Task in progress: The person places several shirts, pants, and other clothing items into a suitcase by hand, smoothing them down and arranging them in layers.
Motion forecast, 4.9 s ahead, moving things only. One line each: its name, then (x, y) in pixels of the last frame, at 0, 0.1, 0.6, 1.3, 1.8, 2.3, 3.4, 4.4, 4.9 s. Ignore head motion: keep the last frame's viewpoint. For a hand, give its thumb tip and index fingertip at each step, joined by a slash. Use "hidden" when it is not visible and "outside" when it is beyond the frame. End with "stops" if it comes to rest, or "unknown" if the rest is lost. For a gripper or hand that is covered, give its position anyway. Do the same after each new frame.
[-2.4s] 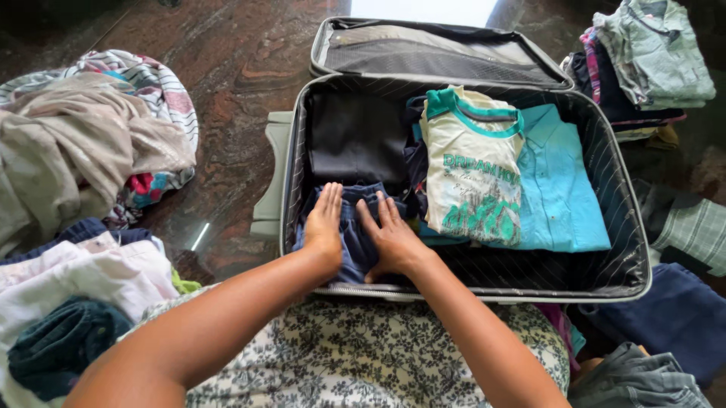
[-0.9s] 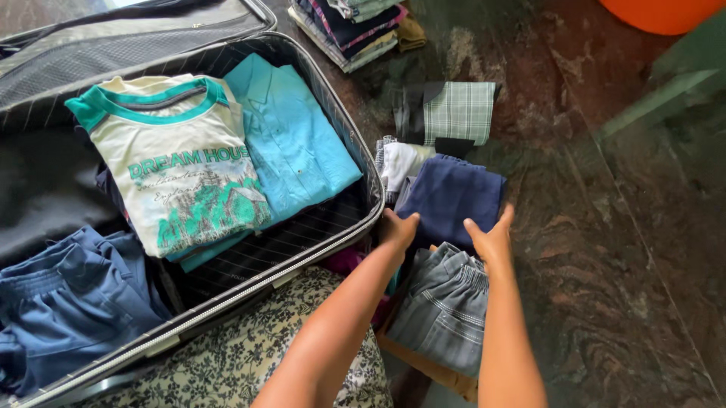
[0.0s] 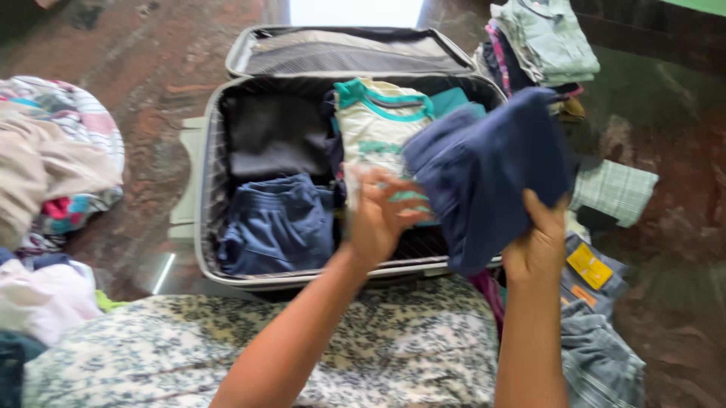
folded navy blue pants: (497, 176) (421, 187) (305, 195) (291, 145) (288, 158) (288, 164) (295, 146) stops
grey denim shorts with elastic waist: (599, 363) (599, 363) (599, 363) (599, 363) (599, 363) (599, 363) (599, 363) (599, 363) (574, 345)
left hand: (363, 169)/(394, 177) (298, 163)/(348, 166) (260, 192)/(245, 129) (281, 138)/(274, 106) (285, 160)/(280, 135) (286, 162)/(282, 138) (287, 160)/(283, 137) (554, 342)/(539, 288) (568, 341)/(525, 310)
right hand: (523, 196)/(550, 167) (462, 190)/(472, 145) (303, 146)/(309, 96) (299, 157)/(310, 136) (281, 173)/(295, 151) (283, 142)/(308, 118) (263, 215)/(286, 177) (568, 367)/(598, 345) (573, 400)/(586, 366)

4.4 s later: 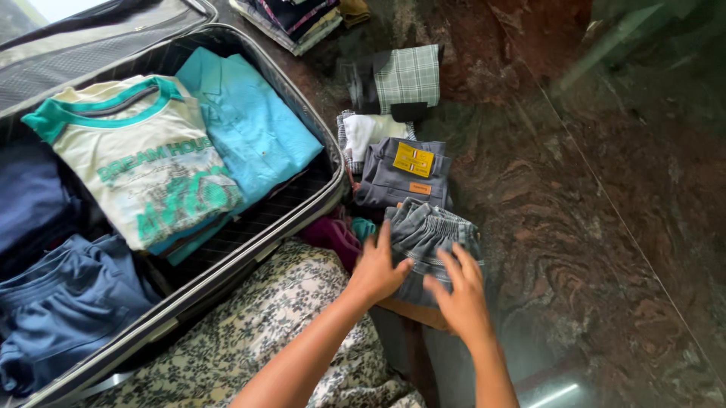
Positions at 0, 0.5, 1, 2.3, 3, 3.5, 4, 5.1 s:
grey denim shorts with elastic waist: (429, 249) (434, 249) (347, 264) (47, 323) (14, 362) stops
folded tan pants: (417, 312) (417, 312) (417, 312) (417, 312) (417, 312) (432, 260) (437, 263) outside
left hand: (410, 262)/(382, 219) (419, 255)/(384, 243) (297, 278)/(301, 206) (100, 310)/(46, 269) (296, 228)/(297, 207) (404, 266)/(385, 236) (408, 248)/(397, 266) outside
right hand: (426, 280)/(439, 247) (446, 299)/(443, 266) (442, 310)/(447, 226) (117, 355)/(68, 284) (347, 221)/(347, 207) (448, 286)/(461, 286) (472, 274)/(459, 279) (62, 240)/(12, 224)

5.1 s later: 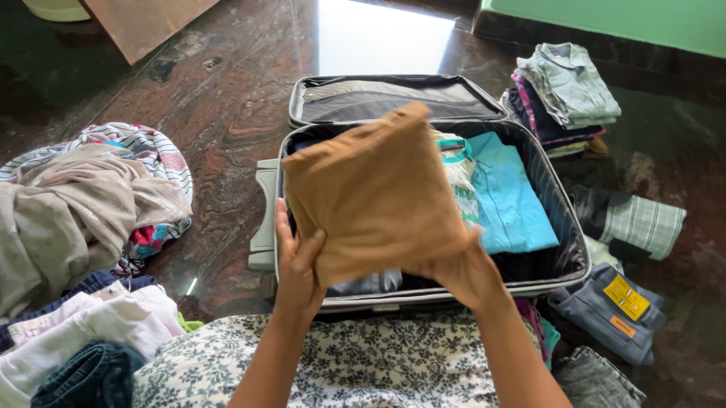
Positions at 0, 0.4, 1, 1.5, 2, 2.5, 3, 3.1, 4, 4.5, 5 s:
folded tan pants: (377, 195) (332, 151) (325, 193) (321, 196) (317, 192) (324, 169) stops
grey pants with yellow tag: (615, 312) (615, 312) (615, 312) (615, 312) (615, 312) (615, 312) (615, 312) (615, 312) (582, 299) (594, 315) (572, 291)
left hand: (320, 234)/(283, 200) (320, 193)/(264, 166) (328, 172)/(320, 147) (322, 179)/(310, 159) (317, 181)/(290, 160) (320, 188)/(296, 164) (316, 201)/(297, 176) (323, 196)/(302, 178) (561, 295)/(540, 277) (572, 302)/(544, 284) (540, 279)/(518, 219)
right hand: (477, 225)/(429, 202) (383, 132)/(406, 117) (329, 182)/(337, 159) (321, 191)/(338, 165) (320, 194)/(337, 169) (325, 196)/(341, 170) (321, 203)/(341, 179) (329, 215)/(344, 188) (593, 315)/(624, 329) (634, 331)/(607, 328) (621, 309)/(598, 287)

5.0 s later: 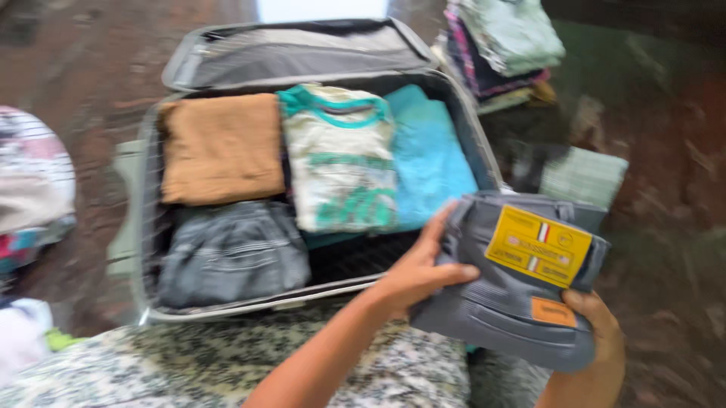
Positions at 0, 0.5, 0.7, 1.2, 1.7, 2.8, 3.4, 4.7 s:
grey pants with yellow tag: (516, 278) (245, 260) (238, 264) (255, 266) (249, 265) stops
folded dark brown pants: (548, 297) (548, 297) (548, 297) (548, 297) (548, 297) (541, 298) (458, 255) (226, 174)
left hand: (475, 274)/(456, 200) (216, 258)/(193, 206) (257, 252)/(229, 207) (264, 266)/(244, 225) (296, 251)/(266, 213) (496, 281)/(504, 284) (410, 217)/(394, 179) (266, 187)/(271, 164)
right hand: (569, 290)/(546, 265) (270, 262)/(302, 215) (253, 272)/(259, 214) (269, 294)/(259, 230) (306, 271)/(309, 236) (569, 299)/(554, 298) (499, 273)/(506, 231) (245, 147)/(257, 125)

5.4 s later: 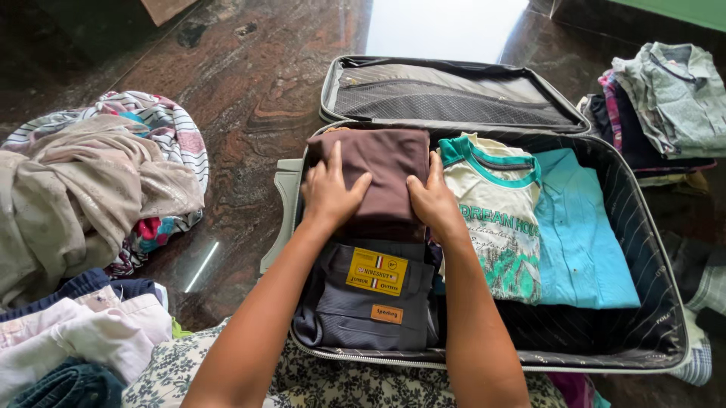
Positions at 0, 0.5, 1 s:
left hand: (365, 177)/(330, 141) (388, 169)/(365, 135) (376, 174)/(346, 134)
right hand: (405, 174)/(430, 148) (388, 165)/(400, 139) (368, 165)/(397, 146)

